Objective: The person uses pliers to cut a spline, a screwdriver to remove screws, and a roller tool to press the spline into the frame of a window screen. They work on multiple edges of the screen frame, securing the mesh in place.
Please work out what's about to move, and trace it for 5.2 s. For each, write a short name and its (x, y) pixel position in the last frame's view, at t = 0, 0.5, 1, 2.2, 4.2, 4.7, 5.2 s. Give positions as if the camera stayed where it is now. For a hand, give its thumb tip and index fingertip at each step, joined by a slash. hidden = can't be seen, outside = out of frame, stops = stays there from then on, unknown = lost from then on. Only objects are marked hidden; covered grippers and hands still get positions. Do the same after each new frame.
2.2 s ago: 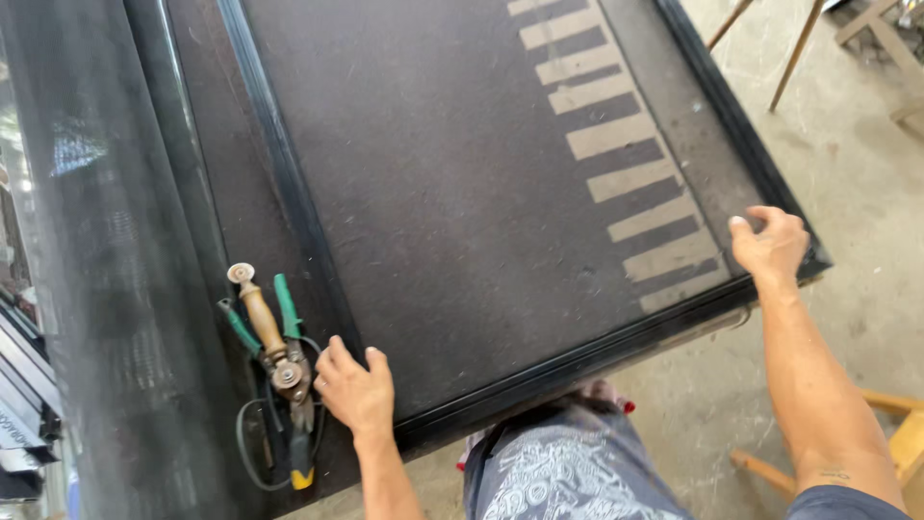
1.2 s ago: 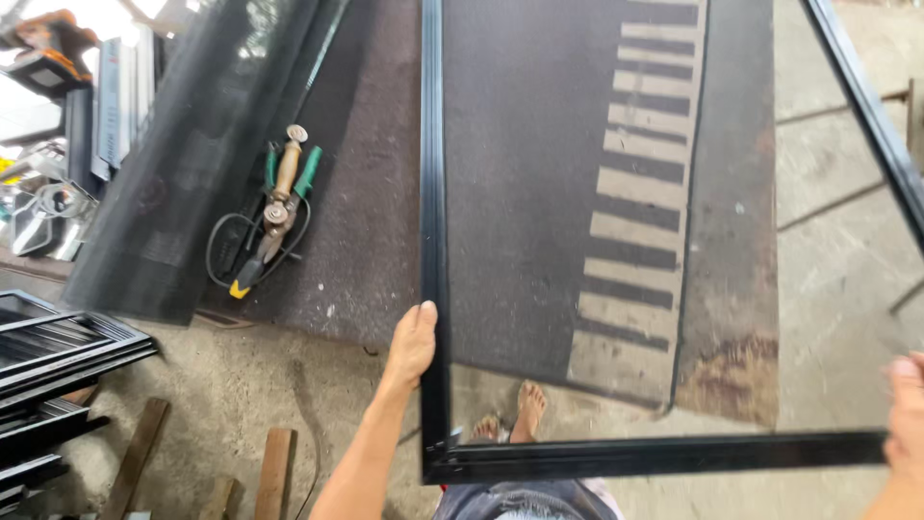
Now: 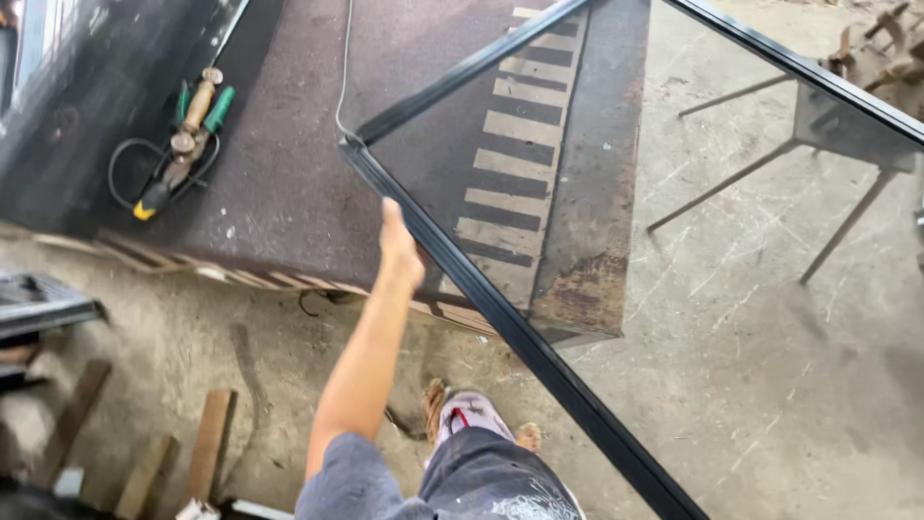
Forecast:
black-framed mesh window screen: (693, 246) (706, 181) (624, 124) (484, 122) (362, 184) stops
green-handled tin snips: (189, 142) (189, 142) (189, 142) (189, 142) (189, 142) (189, 142) (122, 226)
gray rubber spline cord: (345, 72) (387, 99) (425, 289) hidden hidden hidden hidden
left hand: (392, 201)/(417, 206) (359, 188)/(376, 195) (406, 381)/(418, 368) (690, 324)/(683, 316) (214, 376)/(209, 374) (189, 257)/(172, 243) (157, 248)/(139, 241)
right hand: (682, 462)/(686, 448) (827, 300)/(829, 293) (803, 67)/(804, 59) (630, 43)/(623, 18) (446, 200)/(453, 177) (380, 297)/(388, 277) (390, 329)/(400, 310)

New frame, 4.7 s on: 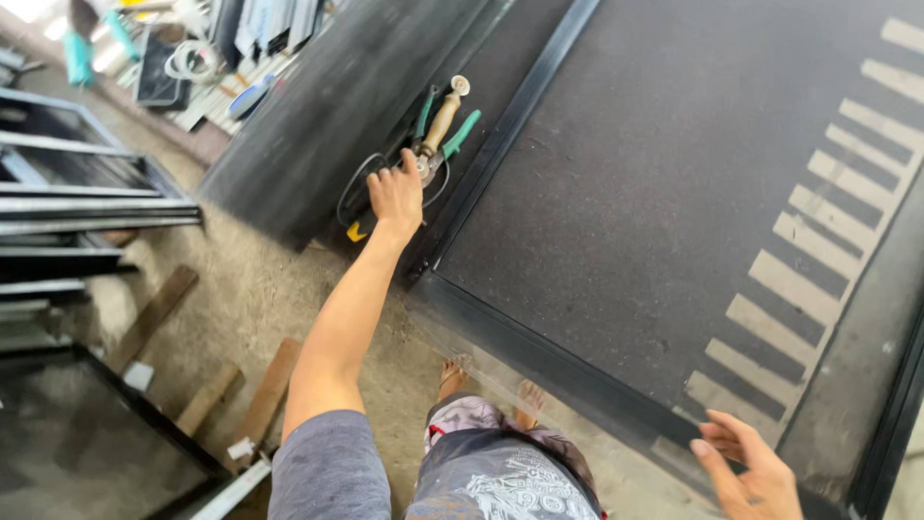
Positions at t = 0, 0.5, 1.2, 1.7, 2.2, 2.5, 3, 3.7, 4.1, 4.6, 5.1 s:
green-handled tin snips: (430, 150) (434, 156) outside outside outside outside outside outside outside outside outside
left hand: (409, 177)/(401, 149) (424, 177)/(407, 153) outside outside outside outside outside outside outside outside (798, 498)/(758, 496)
right hand: (699, 436)/(714, 407) (685, 484)/(705, 461) outside/(855, 510) outside outside outside outside outside outside outside outside

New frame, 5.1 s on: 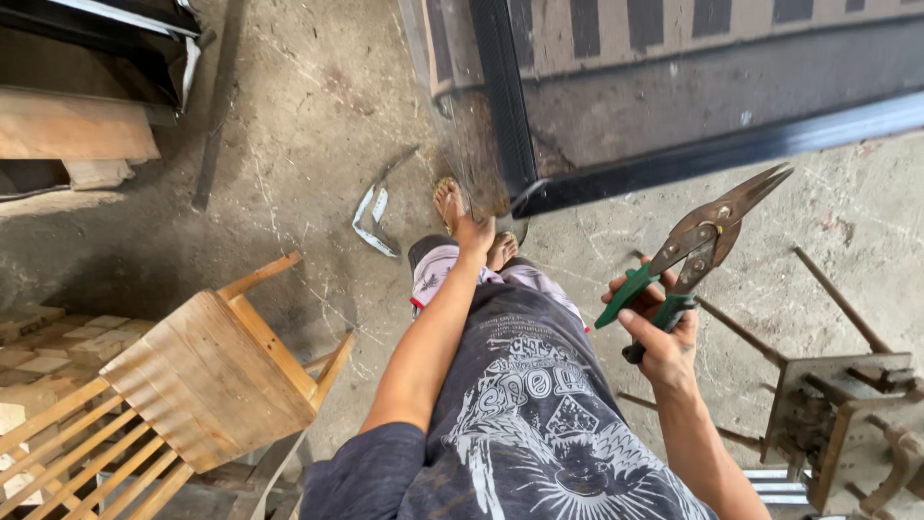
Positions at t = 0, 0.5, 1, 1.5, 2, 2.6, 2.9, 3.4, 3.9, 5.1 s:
green-handled tin snips: (696, 253) (666, 216) (598, 296) (557, 299) (529, 291) (519, 292) (521, 296) (538, 284) (544, 266) (540, 258)
gray rubber spline cord: (520, 234) (544, 220) (596, 27) (543, 124) stops
left hand: (498, 201)/(472, 179) (577, 266)/(579, 258) (598, 83)/(573, 85) (451, 233)/(466, 216) (441, 237)/(451, 233) (450, 237)/(453, 240) (451, 236)/(461, 236) (466, 213)/(481, 199) (493, 206)/(494, 195) (491, 202)/(492, 188)
right hand: (624, 316)/(644, 261) (616, 295)/(627, 240) (600, 367)/(588, 314) (622, 344)/(561, 330) (594, 313)/(533, 328) (577, 301)/(521, 329) (575, 321)/(519, 332) (589, 320)/(532, 318) (580, 306)/(538, 295) (563, 297)/(535, 290)

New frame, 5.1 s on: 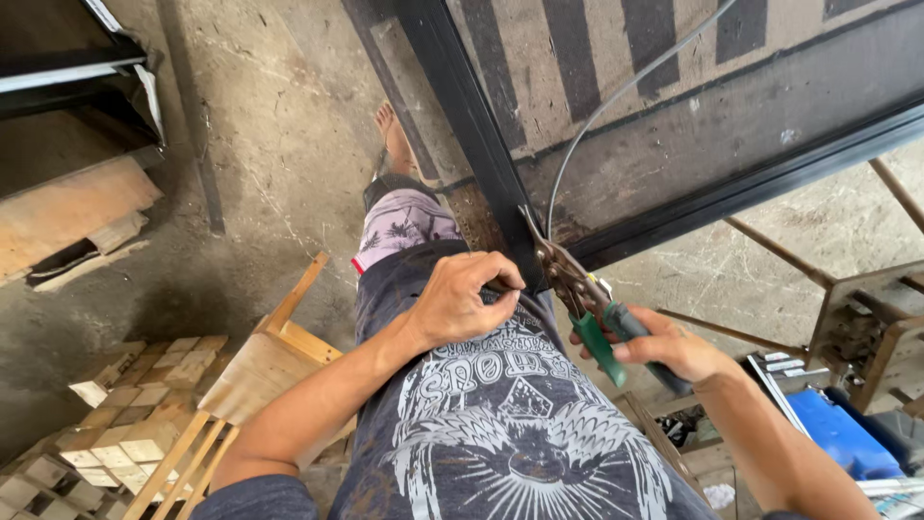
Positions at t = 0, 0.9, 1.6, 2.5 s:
green-handled tin snips: (583, 292) (542, 281) (525, 264) (515, 240)
left hand: (514, 294)/(511, 282) (504, 287)/(504, 272) (494, 290)/(495, 274) (493, 284)/(495, 269)
right hand: (619, 356)/(586, 321) (555, 348)/(558, 289) (530, 339)/(540, 282) (520, 314)/(532, 263)

